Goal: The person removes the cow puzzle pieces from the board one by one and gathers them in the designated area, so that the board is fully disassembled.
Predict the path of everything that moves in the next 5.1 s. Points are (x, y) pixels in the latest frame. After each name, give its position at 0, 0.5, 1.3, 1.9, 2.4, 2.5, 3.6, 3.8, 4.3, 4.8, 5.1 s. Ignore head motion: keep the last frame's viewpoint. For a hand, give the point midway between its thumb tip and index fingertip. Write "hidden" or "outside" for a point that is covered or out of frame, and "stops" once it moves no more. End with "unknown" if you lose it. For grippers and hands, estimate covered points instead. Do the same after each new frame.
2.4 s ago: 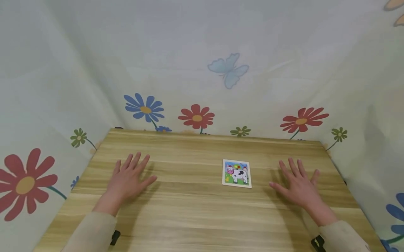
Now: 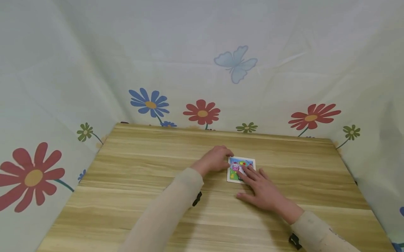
blue corner puzzle piece with cow's head: (234, 162) (234, 163) (234, 163) (234, 162) (234, 162) (234, 162) (234, 162) (234, 162) (225, 155) (194, 157) (184, 159)
left hand: (227, 159) (228, 159) (228, 160) (229, 160) (229, 159) (229, 159) (229, 159) (229, 158) (220, 152) (191, 153) (181, 154)

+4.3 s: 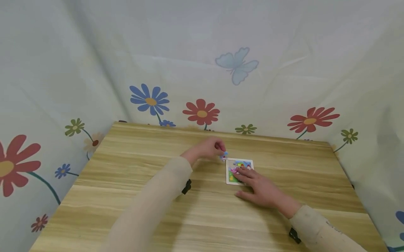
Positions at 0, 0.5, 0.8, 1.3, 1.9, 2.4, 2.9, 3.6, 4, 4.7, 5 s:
blue corner puzzle piece with cow's head: (223, 155) (193, 157) (183, 158) (175, 157) (171, 155) stops
left hand: (219, 152) (190, 152) (180, 154) (173, 153) (170, 150) (170, 151) (171, 150) (196, 147) (214, 153) (231, 159) (231, 160)

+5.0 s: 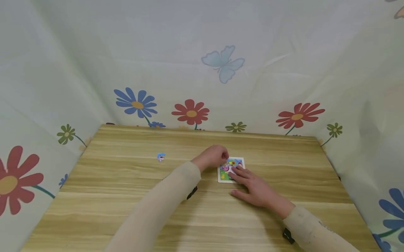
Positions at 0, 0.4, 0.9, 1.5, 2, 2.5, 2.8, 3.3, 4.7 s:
blue puzzle piece with yellow and red pattern: (232, 162) (232, 163) (232, 162) (232, 162) (232, 162) (231, 161) (220, 155) (190, 151) (177, 154)
left hand: (223, 159) (222, 159) (221, 161) (221, 161) (221, 159) (221, 157) (211, 153) (183, 149) (170, 151)

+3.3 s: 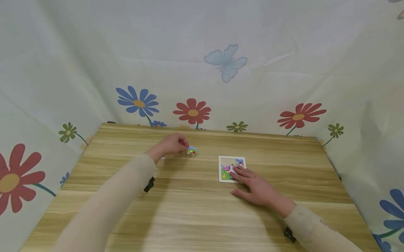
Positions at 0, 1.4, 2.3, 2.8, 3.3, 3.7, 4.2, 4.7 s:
blue puzzle piece with yellow and red pattern: (192, 150) (178, 154) stops
left hand: (185, 148) (172, 150) (174, 155) (174, 148) (179, 146) (201, 151) (224, 159) (228, 160)

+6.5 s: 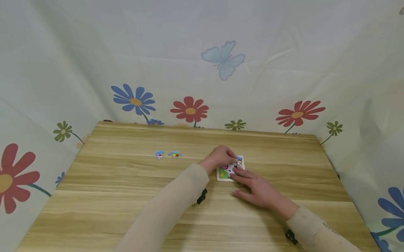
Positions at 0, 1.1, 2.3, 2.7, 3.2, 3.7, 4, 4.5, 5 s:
blue corner puzzle piece with cow's tail: (239, 160) (240, 160) (221, 154) (196, 153) (190, 154) stops
left hand: (231, 159) (233, 158) (217, 149) (192, 148) (185, 150) (184, 150) (185, 153) stops

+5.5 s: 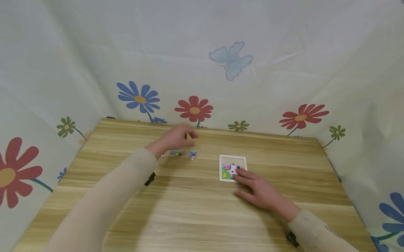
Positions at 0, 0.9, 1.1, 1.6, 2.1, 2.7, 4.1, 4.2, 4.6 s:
puzzle piece with pink cow snout: (227, 167) (227, 167) (227, 167) (227, 167) (227, 167) (228, 167) (180, 159) (175, 160) (163, 165)
left hand: (192, 141) (216, 159) (219, 162) (222, 164) (223, 164) (224, 163) (178, 156) (173, 157) (162, 161)

